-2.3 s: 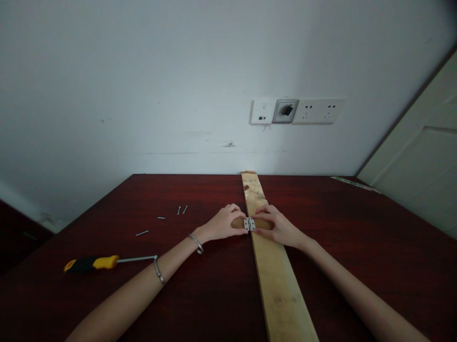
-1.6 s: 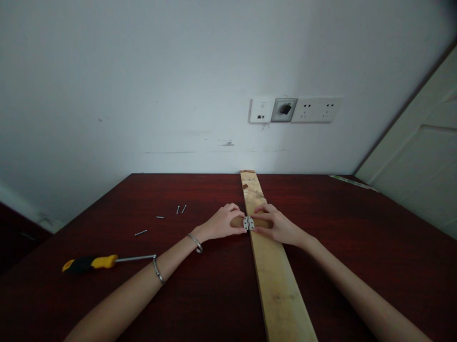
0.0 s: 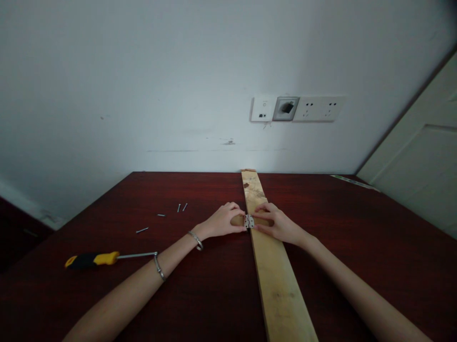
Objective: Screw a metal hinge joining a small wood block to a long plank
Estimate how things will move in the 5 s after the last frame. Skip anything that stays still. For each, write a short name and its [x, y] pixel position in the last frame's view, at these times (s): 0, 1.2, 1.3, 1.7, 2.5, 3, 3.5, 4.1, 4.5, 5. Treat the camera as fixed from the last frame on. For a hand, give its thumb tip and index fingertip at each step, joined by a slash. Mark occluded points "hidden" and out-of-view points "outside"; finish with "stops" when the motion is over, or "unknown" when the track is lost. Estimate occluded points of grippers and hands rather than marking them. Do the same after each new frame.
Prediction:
left hand: [247, 231]/[247, 218] [247, 231]/[248, 217] [247, 231]/[248, 217] [247, 231]/[248, 218] [247, 231]/[247, 218] [247, 232]/[247, 218] [248, 232]/[247, 217] [247, 234]/[247, 216] [243, 235]/[246, 211] [236, 235]/[240, 214]

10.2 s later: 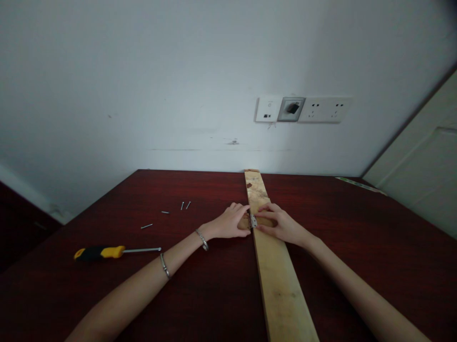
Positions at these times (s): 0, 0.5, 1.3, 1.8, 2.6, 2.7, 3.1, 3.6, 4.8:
left hand: [249, 235]/[253, 209] [240, 236]/[248, 209] [250, 231]/[256, 205] [250, 231]/[256, 207] [249, 232]/[254, 207] [248, 233]/[254, 206] [247, 236]/[254, 207] stops

